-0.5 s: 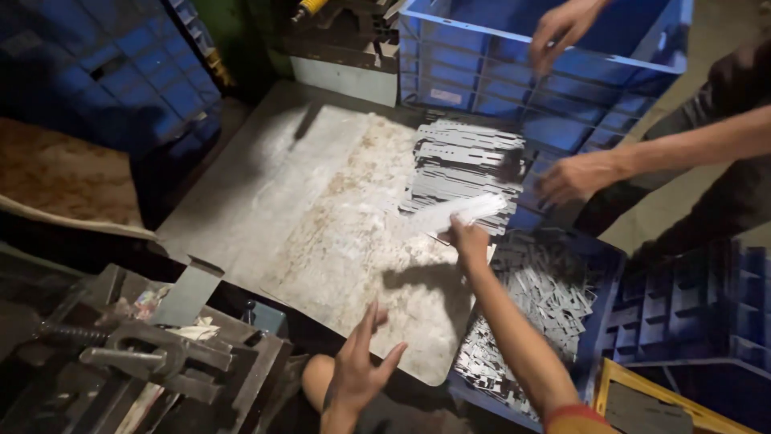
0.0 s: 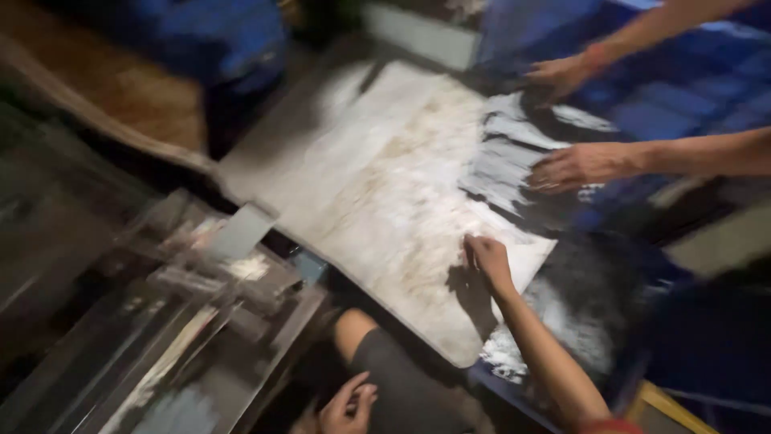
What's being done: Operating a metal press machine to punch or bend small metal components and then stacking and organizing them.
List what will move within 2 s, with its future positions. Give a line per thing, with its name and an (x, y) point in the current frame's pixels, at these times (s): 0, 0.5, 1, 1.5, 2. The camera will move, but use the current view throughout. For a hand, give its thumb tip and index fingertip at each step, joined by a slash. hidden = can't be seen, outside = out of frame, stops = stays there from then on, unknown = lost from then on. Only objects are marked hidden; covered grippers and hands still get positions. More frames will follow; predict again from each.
bunch of thin grey metal strips: hidden outside outside (481, 351) hidden
left hand: (371, 385)/(368, 373) outside outside (355, 423)/(359, 408) (335, 402)/(333, 397)
right hand: (469, 237)/(467, 254) (335, 416)/(344, 429) outside (550, 341)/(538, 331) (512, 389)/(517, 386)

